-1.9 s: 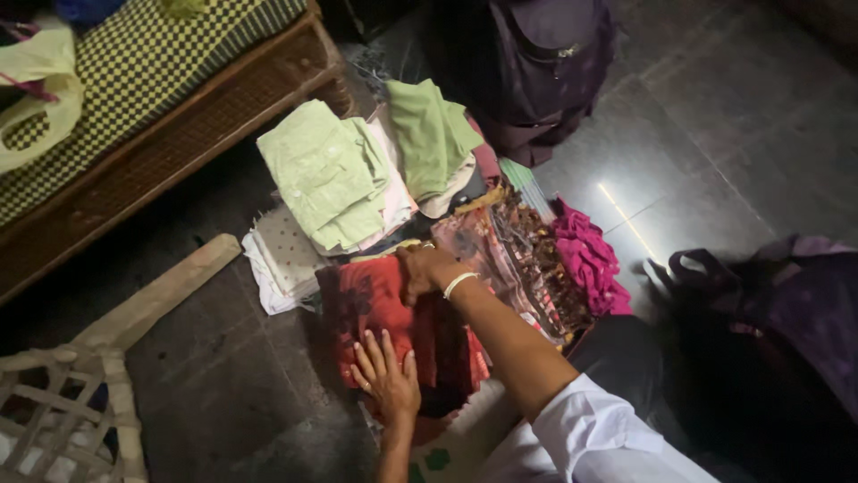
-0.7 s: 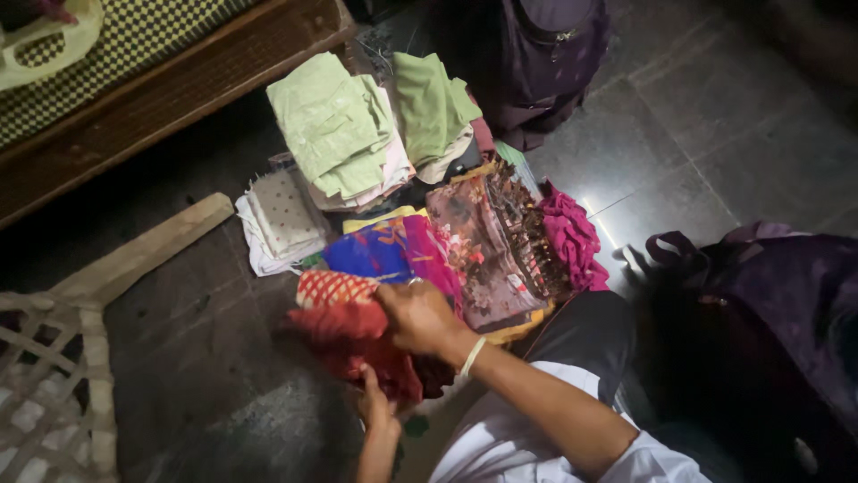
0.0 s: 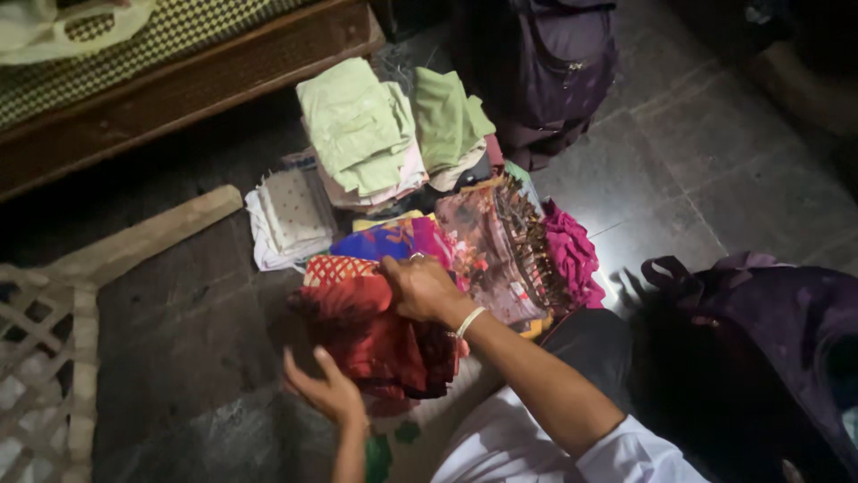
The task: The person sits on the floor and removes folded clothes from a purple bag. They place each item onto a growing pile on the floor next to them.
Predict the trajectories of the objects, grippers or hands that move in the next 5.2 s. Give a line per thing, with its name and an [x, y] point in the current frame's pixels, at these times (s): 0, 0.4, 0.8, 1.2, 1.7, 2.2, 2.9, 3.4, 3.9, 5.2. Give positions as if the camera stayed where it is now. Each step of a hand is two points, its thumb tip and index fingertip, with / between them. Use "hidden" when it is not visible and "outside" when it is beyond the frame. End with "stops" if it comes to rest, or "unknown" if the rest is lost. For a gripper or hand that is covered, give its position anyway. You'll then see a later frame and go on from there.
red patterned folded cloth: [375, 335] [384, 329] [391, 326] [390, 330] [397, 330] [368, 353] outside [356, 387] [365, 347] [403, 354]
royal blue and pink folded sari: [395, 244] [400, 242] [406, 246] [416, 249] [394, 255] [383, 289] [345, 374] [365, 267] [389, 253] [390, 271]
left hand: [324, 349]/[291, 352] [394, 237]/[381, 225] [384, 250]/[382, 237] [378, 253]/[385, 246] [381, 252]/[389, 237] [386, 386]/[399, 381] [338, 393]/[361, 381] [329, 292]/[352, 285] [333, 259]/[356, 256] [366, 310]/[340, 310]
right hand: [397, 292]/[388, 266] [400, 294]/[393, 271] [404, 295]/[398, 265] [409, 283]/[401, 229] [415, 284]/[410, 260] [401, 329]/[392, 299] outside/[352, 461] [415, 375]/[392, 361] [425, 343]/[404, 325] [437, 298]/[452, 257]

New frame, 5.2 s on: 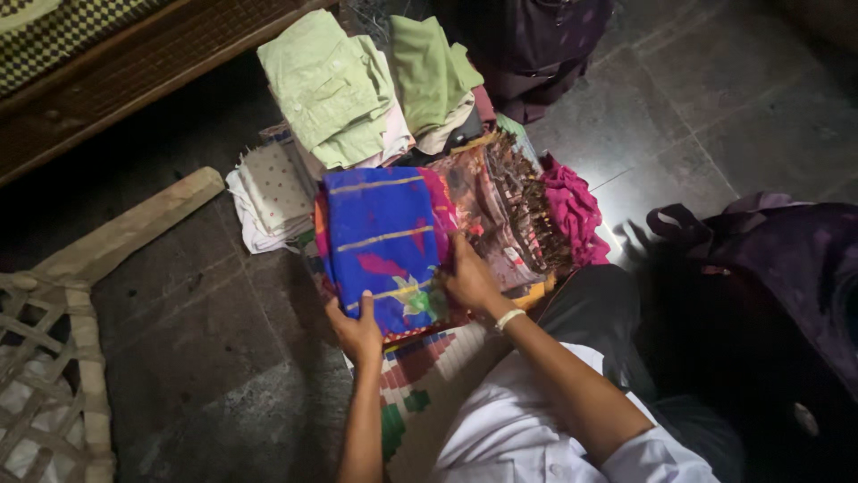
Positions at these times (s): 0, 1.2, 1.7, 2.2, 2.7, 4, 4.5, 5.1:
red patterned folded cloth: [409, 333] [431, 332] [431, 332] hidden hidden hidden hidden hidden
royal blue and pink folded sari: [389, 250] [417, 243] [417, 243] [417, 243] [417, 243] hidden hidden hidden
left hand: [368, 291]/[340, 293] [413, 224]/[396, 192] [419, 222]/[400, 188] [547, 228]/[537, 190] [676, 350]/[684, 321] [682, 393]/[701, 382] [841, 398]/outside [826, 394]/outside
right hand: [439, 273]/[451, 230] [520, 269]/[521, 240] [517, 268]/[522, 237] [550, 272]/[569, 240] [677, 360]/[691, 352] outside outside outside

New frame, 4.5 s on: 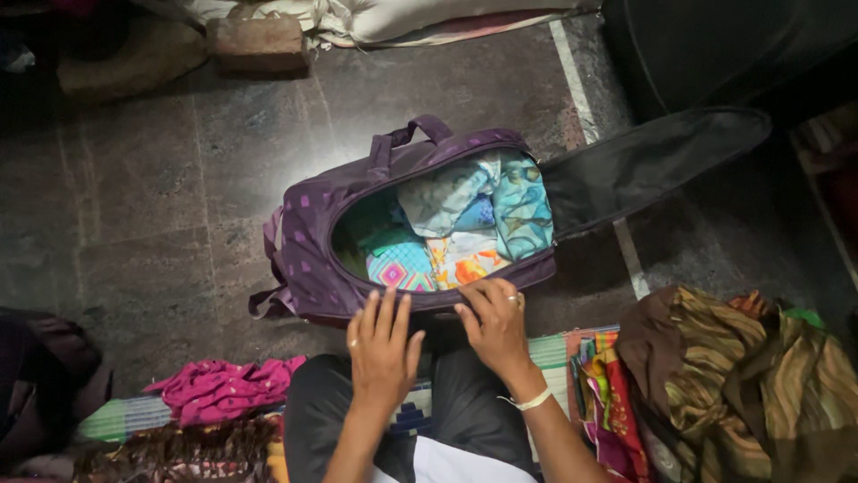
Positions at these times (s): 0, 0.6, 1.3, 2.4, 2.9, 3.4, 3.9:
light blue floral cloth: [449, 199] [449, 199] [449, 193] [441, 199] [419, 204] [413, 226] [391, 264]
left hand: [420, 333]/[404, 299] [424, 320]/[418, 288] [434, 317]/[417, 285] [430, 319]/[418, 285] [411, 227]/[400, 230] [406, 231]/[385, 211] [383, 282]/[356, 251]
right hand: [458, 307]/[462, 288] [477, 232]/[493, 216] [467, 207]/[473, 204] [459, 206]/[464, 198] [457, 216]/[456, 208] [445, 250]/[442, 236] [496, 235]/[439, 221]

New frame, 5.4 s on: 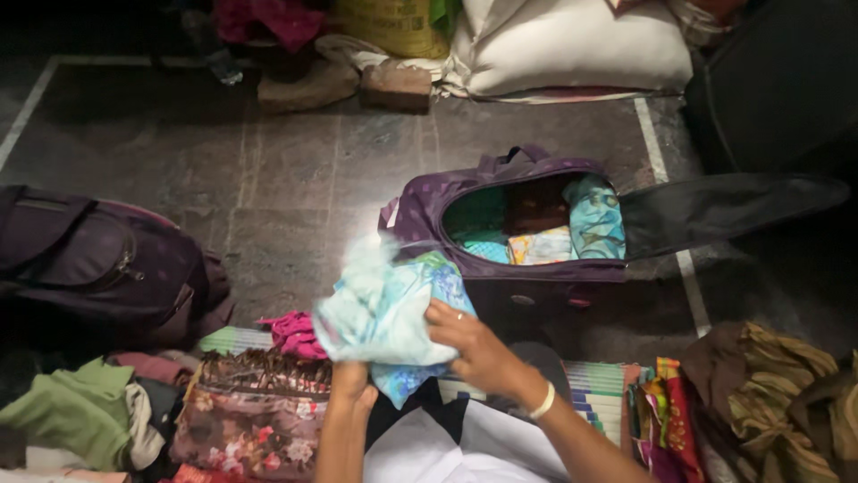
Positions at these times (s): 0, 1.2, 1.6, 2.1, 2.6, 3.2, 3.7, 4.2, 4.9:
light blue floral cloth: [393, 315] [370, 402] [370, 407] [371, 411] [379, 410] outside outside outside outside
left hand: [358, 327]/[353, 308] [368, 423]/[306, 427] [361, 420]/[297, 429] [358, 428]/[301, 434] [353, 429]/[305, 431] outside outside outside outside
right hand: [455, 357]/[429, 331] [376, 453]/[367, 400] [366, 420]/[359, 382] [360, 432]/[353, 376] [395, 380]/[400, 371] outside outside outside outside

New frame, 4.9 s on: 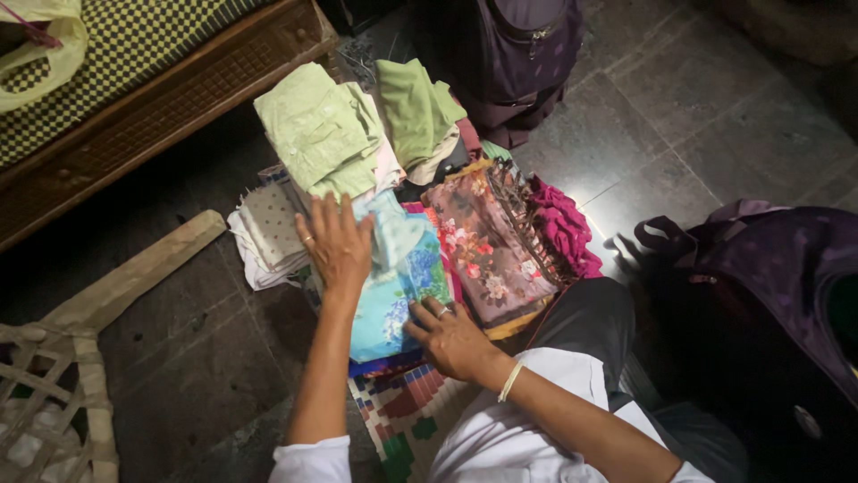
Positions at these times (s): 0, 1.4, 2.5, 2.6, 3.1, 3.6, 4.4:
left hand: [369, 219]/[344, 195] [403, 255]/[380, 222] [412, 352]/[403, 327] [406, 351]/[400, 323] [480, 338]/[462, 311] [662, 378]/[666, 362] [782, 401]/[789, 396]
right hand: [429, 350]/[408, 323] [471, 293]/[460, 278] [491, 305]/[487, 302] [493, 306]/[489, 302] [510, 310]/[504, 304] [627, 345]/[622, 330] [793, 409]/[793, 398]

